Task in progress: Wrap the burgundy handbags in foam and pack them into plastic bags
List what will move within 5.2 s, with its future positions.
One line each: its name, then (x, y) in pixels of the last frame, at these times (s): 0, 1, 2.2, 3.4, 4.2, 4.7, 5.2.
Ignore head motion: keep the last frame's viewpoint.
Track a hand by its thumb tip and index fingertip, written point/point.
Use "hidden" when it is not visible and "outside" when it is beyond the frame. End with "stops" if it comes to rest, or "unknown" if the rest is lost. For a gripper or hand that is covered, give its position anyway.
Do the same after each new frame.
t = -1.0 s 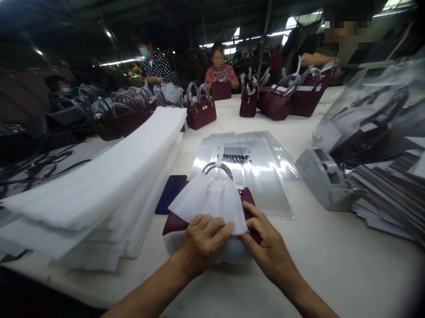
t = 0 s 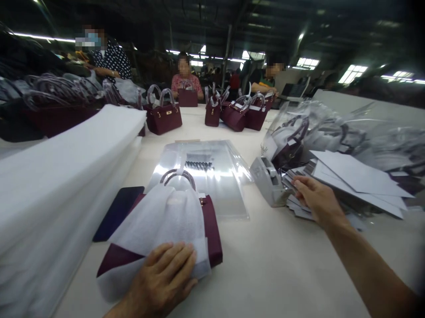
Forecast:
burgundy handbag: (163, 234) (163, 237) (162, 235) (165, 246) (154, 244) (153, 243) (155, 236)
white foam wrapping sheet: (163, 225) (165, 227) (161, 224) (169, 233) (181, 214) (177, 219) (175, 215)
piece of clear tape: hidden (286, 213) (188, 266) hidden hidden hidden hidden
left hand: (192, 273)/(197, 260) (191, 277)/(193, 261) (187, 278)/(189, 272) (174, 308)/(178, 291) (160, 206)/(162, 184) (155, 197)/(160, 189) (153, 186)/(154, 186)
right hand: (291, 184)/(289, 183) (281, 211)/(286, 216) (195, 259)/(193, 267) (118, 250)/(127, 208) (184, 204)/(183, 202) (162, 171)/(159, 185) (151, 186)/(157, 202)

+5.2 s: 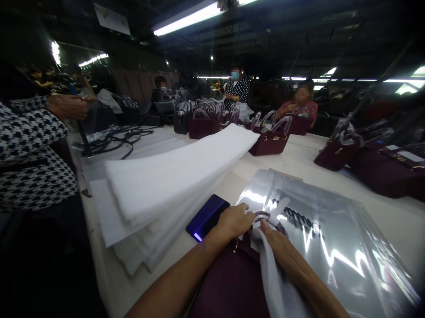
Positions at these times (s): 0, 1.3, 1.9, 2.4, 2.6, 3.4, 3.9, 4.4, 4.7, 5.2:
burgundy handbag: (242, 283) outside outside outside outside (273, 310) (272, 308) (272, 307) outside outside
white foam wrapping sheet: (274, 278) (260, 310) outside (273, 315) outside (273, 307) (272, 308) (272, 307) outside outside
left hand: (253, 216)/(250, 213) (217, 245)/(223, 241) outside (224, 287)/(230, 281) (216, 277)/(224, 263) (218, 298)/(231, 293) (214, 292)/(230, 292) (214, 291)/(230, 292) (220, 305)/(232, 301) outside/(227, 291)
right hand: (259, 221)/(258, 243) outside/(268, 256) outside/(254, 303) outside/(223, 309) outside/(220, 308) unknown

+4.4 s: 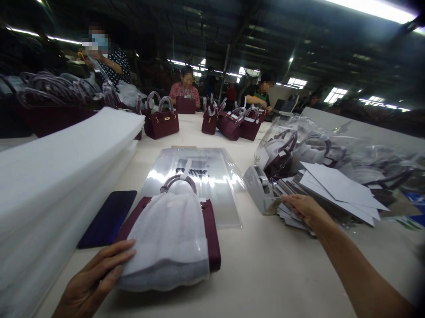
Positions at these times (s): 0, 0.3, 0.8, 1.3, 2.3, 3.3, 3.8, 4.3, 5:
burgundy handbag: (169, 237) (168, 241) (160, 252) (149, 254) (156, 254) (167, 246) (167, 247) (170, 236) (167, 241)
white foam wrapping sheet: (169, 237) (168, 241) (158, 246) (148, 252) (154, 249) (164, 248) (165, 247) (172, 236) (169, 241)
piece of clear tape: (279, 197) (276, 222) (89, 296) (132, 301) (110, 280) (128, 290) hidden hidden hidden
left hand: (114, 270)/(129, 257) (115, 273)/(128, 259) (108, 284)/(107, 256) (104, 284)/(115, 258) (107, 283)/(113, 256) (114, 293)/(135, 275) (115, 288)/(134, 272) (130, 285)/(136, 267) (124, 283)/(134, 267)
right hand: (280, 198)/(283, 205) (274, 216)/(276, 223) (106, 297)/(103, 293) (147, 277)/(135, 311) (101, 309)/(126, 271) outside/(136, 289) outside (283, 209)/(282, 205) (276, 192)/(278, 196)

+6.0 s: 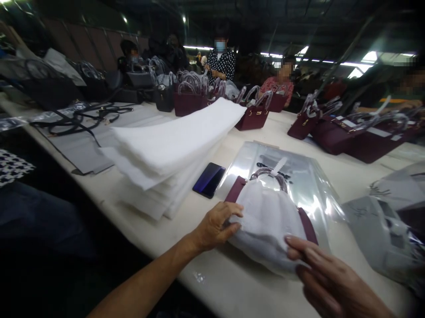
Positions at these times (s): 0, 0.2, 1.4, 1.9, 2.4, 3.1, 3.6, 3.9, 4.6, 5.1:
burgundy handbag: (269, 221) (271, 221) (272, 224) (273, 225) (277, 226) (276, 241) (317, 257) (294, 254) hidden hidden
white foam wrapping sheet: (267, 221) (270, 219) (271, 223) (272, 223) (275, 225) (274, 242) (317, 257) (298, 254) hidden hidden
burgundy handbag with white paper strip: hidden hidden hidden hidden hidden (343, 139) (343, 139) (343, 139) (307, 136) (312, 145)
piece of clear tape: (301, 246) (244, 229) (246, 230) hidden hidden hidden hidden hidden hidden hidden
left hand: (239, 227)/(243, 219) (239, 228)/(243, 210) (245, 245)/(247, 224) (242, 248)/(248, 220) (247, 237)/(243, 201) (244, 273)/(241, 238) (228, 217)/(227, 193) (248, 196)/(254, 185) (242, 202)/(250, 199) (243, 201)/(251, 199)

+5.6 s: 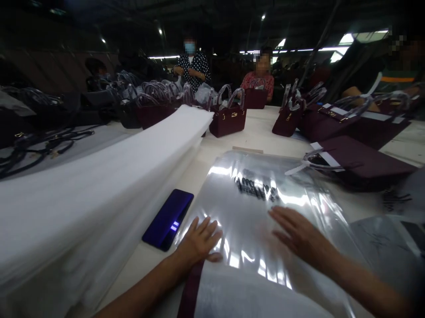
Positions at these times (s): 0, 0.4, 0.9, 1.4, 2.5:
left hand: (220, 255)/(220, 234) (213, 260)/(225, 250) (219, 243)/(220, 237) (224, 254)/(223, 234) (234, 233)/(228, 228)
right hand: (278, 227)/(271, 211) (306, 304)/(288, 280) (295, 267)/(285, 257) (299, 254)/(305, 258) (299, 239)/(306, 245)

